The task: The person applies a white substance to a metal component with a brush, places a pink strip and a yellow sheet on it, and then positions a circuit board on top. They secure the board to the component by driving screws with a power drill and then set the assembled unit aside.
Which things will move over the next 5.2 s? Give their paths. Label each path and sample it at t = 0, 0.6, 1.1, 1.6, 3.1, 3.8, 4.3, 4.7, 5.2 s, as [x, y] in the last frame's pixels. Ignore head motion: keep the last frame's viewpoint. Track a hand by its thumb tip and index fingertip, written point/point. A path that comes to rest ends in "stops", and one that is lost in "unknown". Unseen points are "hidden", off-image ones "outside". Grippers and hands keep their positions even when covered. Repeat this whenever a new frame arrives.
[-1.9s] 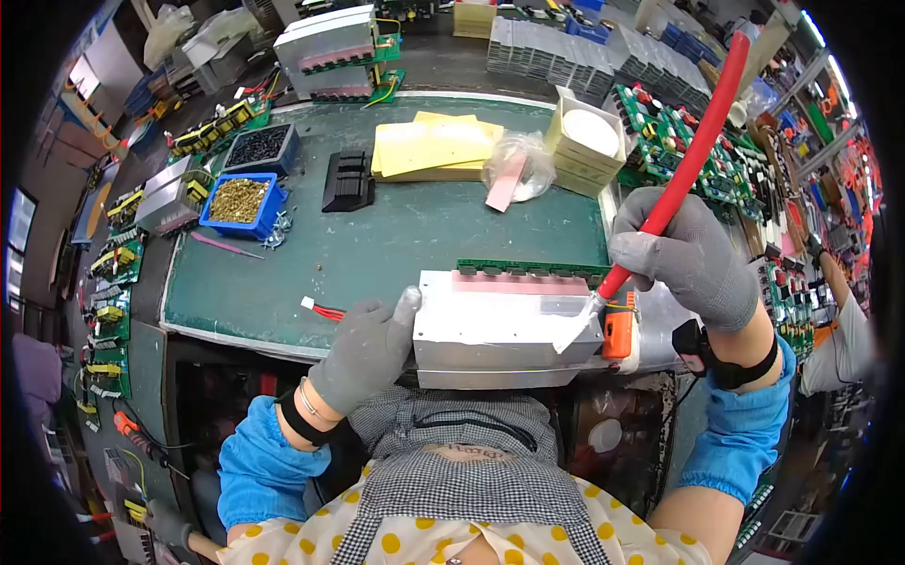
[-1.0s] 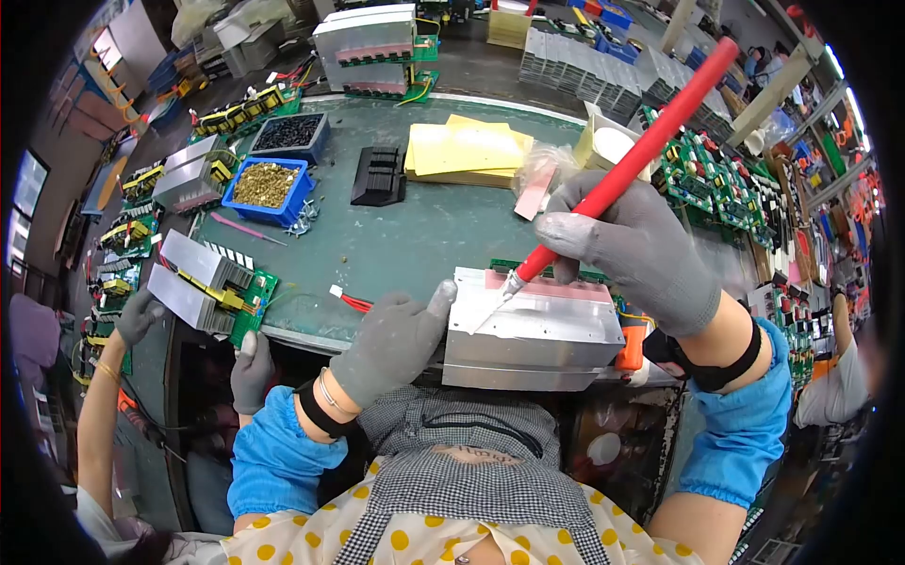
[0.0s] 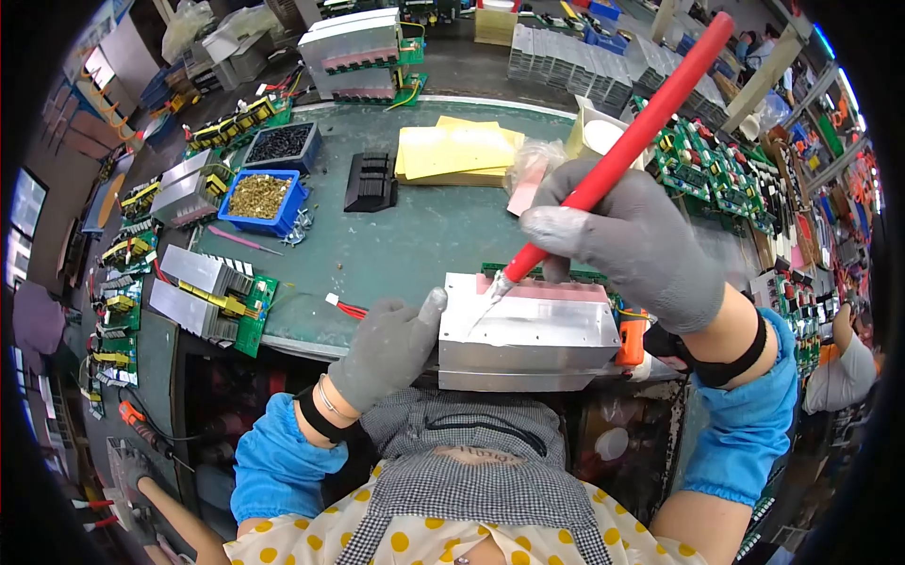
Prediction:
red-handled brush: [605, 174] [655, 193] [692, 193] [716, 134] [650, 108] stops
aluminium heat sink assembly: [526, 329] [527, 333] [525, 329] [496, 283] [484, 288] stops
pink strip: [525, 192] [525, 192] [525, 192] [525, 192] [521, 195] [556, 330] [515, 390] [494, 378] [501, 337]
left hand: [427, 333]/[438, 287] [433, 338]/[437, 284] [435, 347]/[433, 281] [434, 344]/[418, 247] [426, 359]/[404, 246] [535, 385]/[542, 308] [486, 416]/[474, 390] [448, 390]/[424, 388] [456, 341]/[423, 354]
right hand: [533, 218]/[539, 241] [621, 240]/[632, 259] [658, 237]/[660, 246] [737, 120]/[732, 93] [537, 189]/[538, 187] [611, 323]/[594, 300] [549, 402]/[558, 332] [538, 370]/[567, 344] [541, 327]/[575, 304]

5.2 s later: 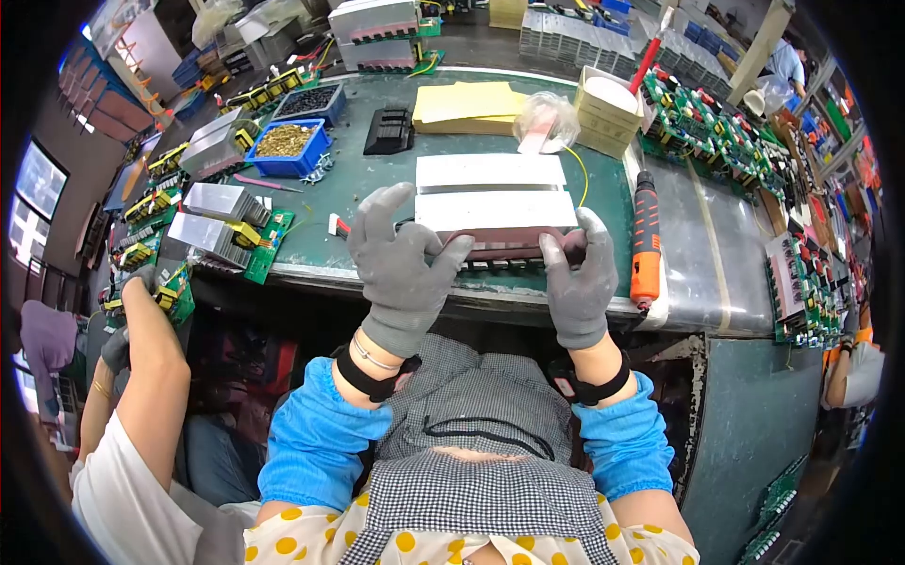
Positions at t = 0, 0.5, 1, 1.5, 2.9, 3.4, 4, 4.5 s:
left hand: [461, 243]/[426, 250] [459, 234]/[405, 184] [452, 239]/[413, 184] [451, 240]/[414, 176] [353, 210]/[352, 188] [362, 210]/[362, 189] [346, 178]/[353, 166] [350, 183]/[359, 157]
right hand: [548, 239]/[579, 209] [547, 233]/[592, 198] [547, 233]/[589, 200] [544, 234]/[590, 199] [520, 149]/[529, 141] [523, 150]/[529, 142] [537, 139]/[536, 139] [527, 152]/[532, 147]

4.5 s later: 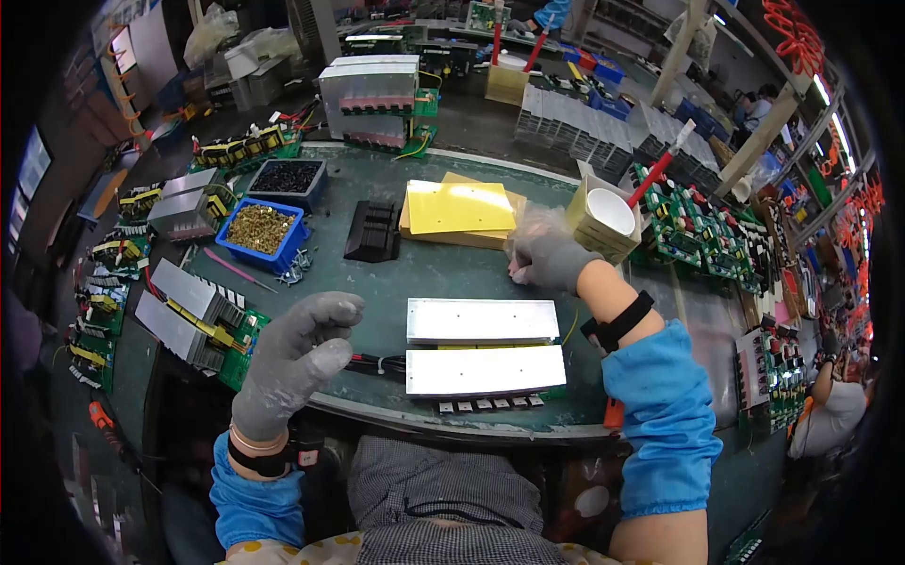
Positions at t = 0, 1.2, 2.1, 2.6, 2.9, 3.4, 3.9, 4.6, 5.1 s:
pink strip: [519, 258] [474, 238] hidden hidden hidden hidden hidden hidden hidden
left hand: [343, 352]/[349, 312] [412, 254]/[424, 241] [425, 294]/[442, 295] [422, 311]/[432, 279] [444, 339]/[443, 300] [441, 339]/[441, 302] [441, 339]/[442, 300] [418, 290]/[422, 253] [422, 247]/[423, 169]
right hand: [518, 275]/[523, 266] [539, 235]/[525, 220] [532, 296]/[521, 297] [548, 327]/[525, 259] [541, 339]/[519, 267] [541, 341]/[522, 274] [541, 341]/[520, 274] [545, 335]/[520, 273] [545, 334]/[526, 279]

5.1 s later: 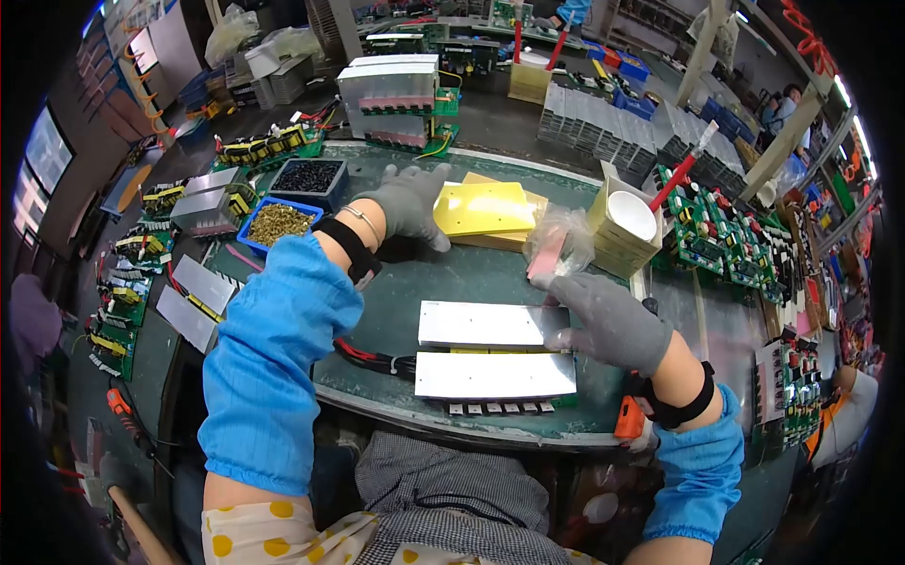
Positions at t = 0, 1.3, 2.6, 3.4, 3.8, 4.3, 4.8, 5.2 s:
yellow insulating sheet: [484, 208] [500, 349] [491, 347] stops
left hand: [440, 248]/[441, 169] [429, 331]/[417, 274] [319, 175]/[316, 173] [406, 230]/[425, 228] [407, 289]/[449, 277] [348, 283]/[369, 277] [359, 301]/[382, 296] [380, 330]/[400, 324]
right hand: [558, 340]/[541, 284] [559, 367]/[567, 329] [585, 382]/[593, 331] [555, 364]/[556, 289] [469, 366]/[453, 297] [487, 317]/[478, 287] [481, 304]/[479, 286] [471, 310]/[469, 298]

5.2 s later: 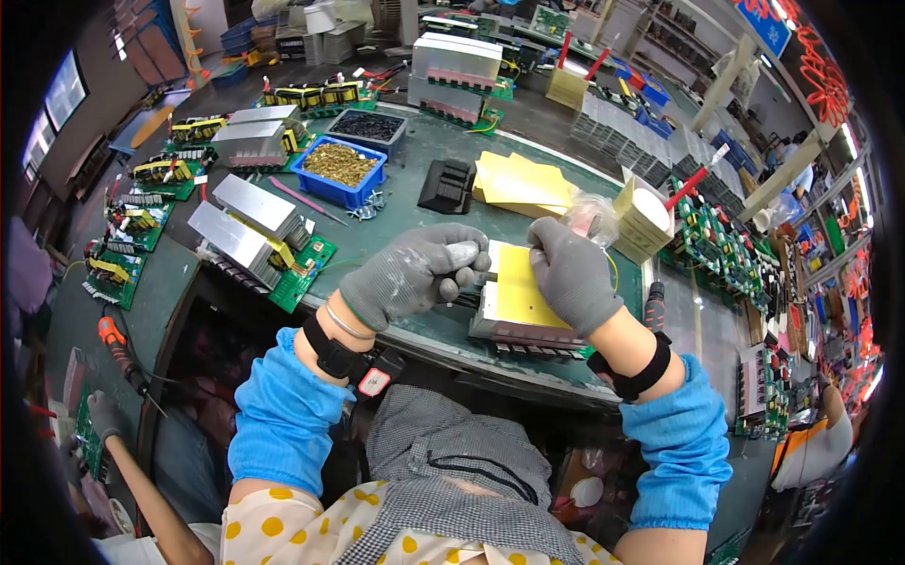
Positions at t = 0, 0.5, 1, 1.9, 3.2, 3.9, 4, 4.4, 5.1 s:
small black spacer: hidden [502, 257] [575, 241] hidden hidden [576, 274] stops
left hand: [470, 248]/[484, 248] [489, 260]/[498, 264] [485, 225]/[493, 234] [485, 222]/[496, 242] [460, 229]/[478, 223] [468, 203]/[486, 241] [474, 201]/[489, 243] [492, 189]/[514, 228] [474, 149]/[487, 154]
right hand: [536, 250]/[535, 240] [517, 260]/[509, 223] [579, 242]/[582, 223] [580, 253]/[576, 251] [535, 297]/[539, 282] [528, 307]/[534, 291] [532, 301]/[539, 280] [555, 261]/[556, 241] [590, 308]/[589, 298]

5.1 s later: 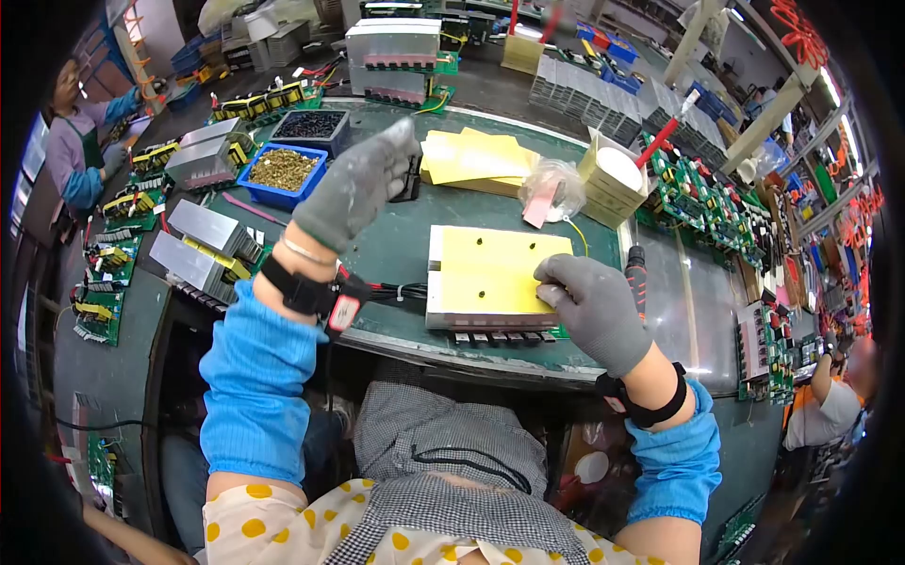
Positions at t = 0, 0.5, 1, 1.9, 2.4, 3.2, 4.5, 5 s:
green circuit board: hidden hidden [764, 540] [794, 504] hidden [753, 381] [511, 214] [520, 228]
left hand: [397, 133]/[419, 134] [343, 245]/[380, 215] [427, 297]/[476, 255] [671, 417]/[677, 390] [670, 402]/[694, 323] [586, 378]/[632, 351] [477, 316]/[468, 211] [478, 324]/[470, 214]
right hand: [548, 288]/[545, 277] [542, 302]/[543, 293] [770, 449]/[779, 431] [771, 521]/[775, 509] [730, 398]/[699, 309] [658, 391]/[607, 336] [584, 313]/[557, 220] [556, 329]/[555, 219]

